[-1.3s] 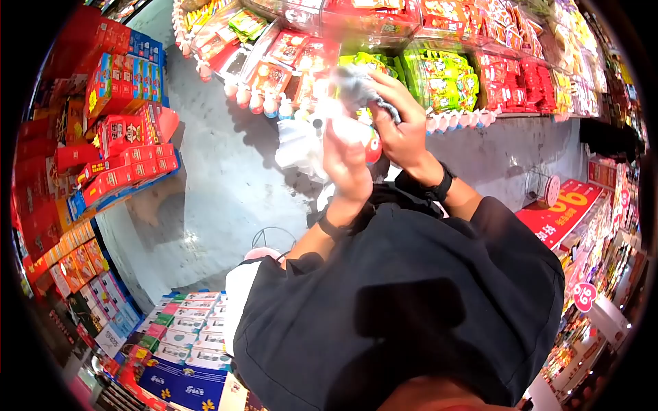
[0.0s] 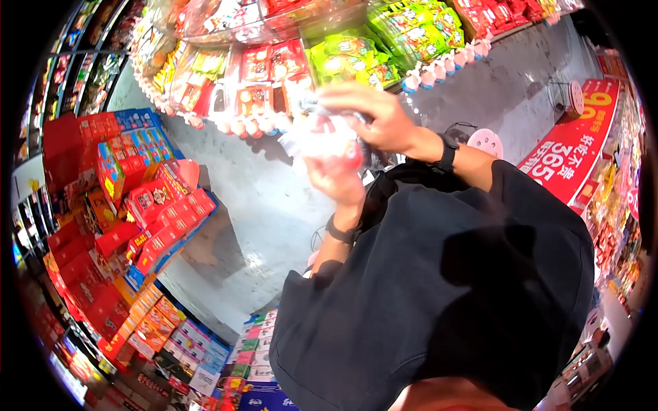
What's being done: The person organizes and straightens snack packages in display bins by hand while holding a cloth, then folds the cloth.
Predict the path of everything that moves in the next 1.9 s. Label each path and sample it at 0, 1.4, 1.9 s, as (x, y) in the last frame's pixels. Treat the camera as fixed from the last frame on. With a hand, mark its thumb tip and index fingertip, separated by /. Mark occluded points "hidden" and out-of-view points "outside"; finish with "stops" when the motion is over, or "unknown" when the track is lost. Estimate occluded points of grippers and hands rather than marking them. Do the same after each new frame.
gray-blue cloth: (327, 107) (439, 114) (441, 106)
small pink-capped bottle: (339, 147) (400, 85) (400, 79)
left hand: (318, 156)/(312, 127) (404, 89)/(395, 86) (432, 102)/(415, 90)
right hand: (344, 118)/(326, 102) (439, 107)/(430, 104) (436, 97)/(429, 97)

